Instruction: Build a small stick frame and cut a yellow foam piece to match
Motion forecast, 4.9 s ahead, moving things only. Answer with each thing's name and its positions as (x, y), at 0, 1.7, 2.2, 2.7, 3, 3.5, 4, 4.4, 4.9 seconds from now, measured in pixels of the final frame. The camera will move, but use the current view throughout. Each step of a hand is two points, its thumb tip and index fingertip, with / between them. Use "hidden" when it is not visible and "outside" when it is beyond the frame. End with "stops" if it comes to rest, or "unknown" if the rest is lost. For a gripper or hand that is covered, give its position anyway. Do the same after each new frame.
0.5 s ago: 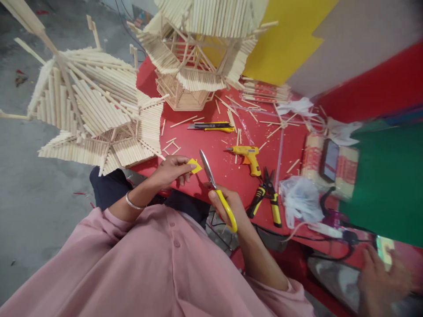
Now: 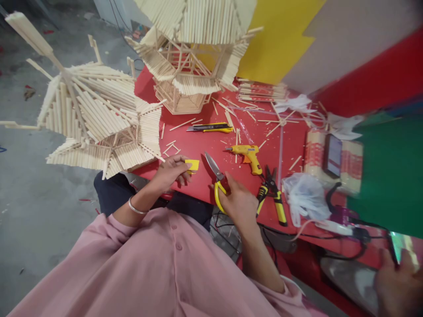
small yellow foam piece: (192, 165) (266, 117) (255, 119) (244, 126) (243, 131) (234, 120) (239, 116) (243, 112) hidden
green holder with colored strips and paper flowers: hidden outside outside outside hidden (390, 151) hidden hidden hidden
left hand: (216, 168)/(209, 166) (294, 136)/(269, 133) (275, 133)/(258, 133) (263, 138)/(251, 138) (271, 145)/(261, 135) (283, 183)/(275, 136) (287, 166)/(273, 159) (292, 166)/(282, 140) (265, 165)/(263, 136)

